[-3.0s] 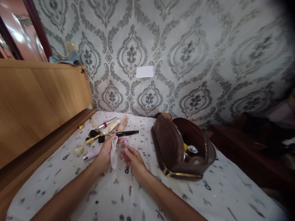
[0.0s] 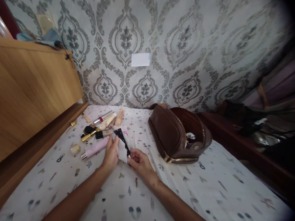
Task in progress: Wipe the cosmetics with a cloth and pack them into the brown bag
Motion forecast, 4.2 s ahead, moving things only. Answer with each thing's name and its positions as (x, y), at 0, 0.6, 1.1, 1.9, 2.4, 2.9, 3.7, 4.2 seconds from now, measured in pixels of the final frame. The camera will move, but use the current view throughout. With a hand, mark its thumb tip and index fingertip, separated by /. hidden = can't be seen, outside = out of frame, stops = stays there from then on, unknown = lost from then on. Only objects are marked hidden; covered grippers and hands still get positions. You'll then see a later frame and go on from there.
white cloth: (121, 151) (118, 147) (116, 144) (118, 143) hidden hidden (114, 143) (111, 143)
black cosmetic tube: (123, 139) (124, 143) (123, 145) (127, 147) (129, 152) (120, 153) (126, 148) (123, 147)
left hand: (119, 134)/(118, 132) (117, 133)/(116, 132) (113, 132)/(113, 130) (119, 138)/(120, 137) (130, 148)/(128, 146) (136, 154)/(133, 152) (111, 132)/(113, 134) (103, 129)/(111, 130)
right hand: (125, 158)/(128, 157) (130, 155)/(128, 155) (130, 155)/(130, 154) (136, 151)/(135, 152) (137, 151)/(135, 152) (134, 155)/(135, 158) (138, 151)/(137, 153) (129, 159)/(132, 161)

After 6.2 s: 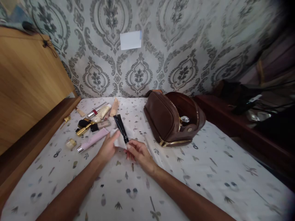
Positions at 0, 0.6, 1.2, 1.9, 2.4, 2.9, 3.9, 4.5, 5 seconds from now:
white cloth: (120, 141) (120, 139) (124, 146) (118, 141) (152, 100) (178, 94) (193, 93) (197, 93) (195, 103)
black cosmetic tube: (122, 128) (121, 128) (127, 125) (131, 127) (172, 103) (195, 103) hidden hidden hidden
brown leather cosmetics bag: (174, 119) (174, 119) (174, 119) (174, 119) (174, 119) (176, 123) (173, 125) stops
left hand: (120, 130)/(122, 131) (122, 131)/(123, 132) (132, 142)/(129, 139) (124, 141)/(119, 136) (160, 106)/(153, 92) (173, 96)/(183, 93) (182, 95)/(194, 93) (192, 95)/(198, 93) (188, 102)/(195, 104)
right hand: (126, 144)/(126, 151) (125, 146)/(126, 147) (130, 142)/(128, 147) (147, 147)/(141, 152) (182, 149)/(177, 157) (214, 122)/(216, 116) (207, 125)/(208, 121) stops

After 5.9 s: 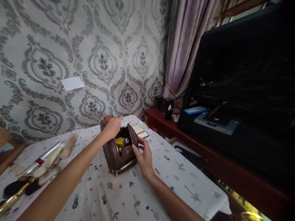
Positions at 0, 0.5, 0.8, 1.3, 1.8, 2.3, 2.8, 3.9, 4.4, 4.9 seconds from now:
white cloth: (124, 123) (123, 124) (122, 123) (114, 115) (91, 145) (93, 167) hidden hidden hidden hidden
brown leather cosmetics bag: (120, 147) (120, 147) (120, 148) (120, 146) (120, 146) (120, 145) (120, 145) (122, 142) stops
left hand: (117, 126)/(124, 125) (116, 126)/(124, 126) (118, 125)/(122, 126) (112, 118)/(114, 116) (94, 143)/(90, 136) (90, 156)/(94, 156) unknown
right hand: (134, 144)/(136, 139) (134, 144)/(136, 139) (134, 144)/(136, 139) (134, 144)/(136, 139) (134, 144)/(136, 139) (134, 149)/(134, 142) (93, 206)/(95, 197) (103, 189)/(99, 190) (131, 154)/(124, 148) (131, 155)/(125, 151)

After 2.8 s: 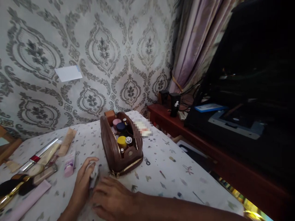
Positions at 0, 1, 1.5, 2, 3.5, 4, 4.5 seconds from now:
right hand: (90, 214)/(93, 204) (102, 195)/(97, 195) (134, 157)/(126, 149) (135, 158)/(128, 153) (136, 160)/(130, 156) (121, 191)/(117, 200) (116, 194)/(120, 198)

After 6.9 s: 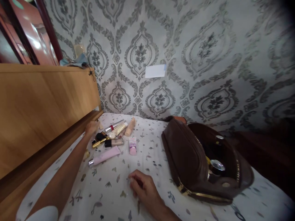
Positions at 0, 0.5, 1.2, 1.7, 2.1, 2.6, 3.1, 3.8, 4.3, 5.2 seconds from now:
white cloth: hidden hidden (124, 160) (146, 184) (137, 180) (132, 174) (120, 172) (135, 182) (141, 183) (139, 181)
slim cream tube with silver cap: (100, 125) (100, 125) (137, 168) (140, 174) (143, 179) (142, 175) (133, 179) (135, 164) (140, 159) (152, 168)
left hand: (100, 122)/(97, 122) (101, 122)/(99, 122) (130, 167)/(128, 165) (152, 190)/(150, 174) (145, 191)/(139, 176) (138, 180)/(134, 173) (123, 154)/(121, 156) (141, 169)/(137, 169) (145, 179)/(144, 181) (147, 184)/(140, 183)
right hand: (130, 179)/(129, 182) (130, 176)/(129, 181) (155, 172)/(148, 169) (151, 180)/(152, 182) (150, 183)/(151, 186) (152, 178)/(151, 176) (142, 189)/(141, 189) (140, 194)/(147, 199) (143, 192)/(144, 189) (152, 180)/(147, 177)

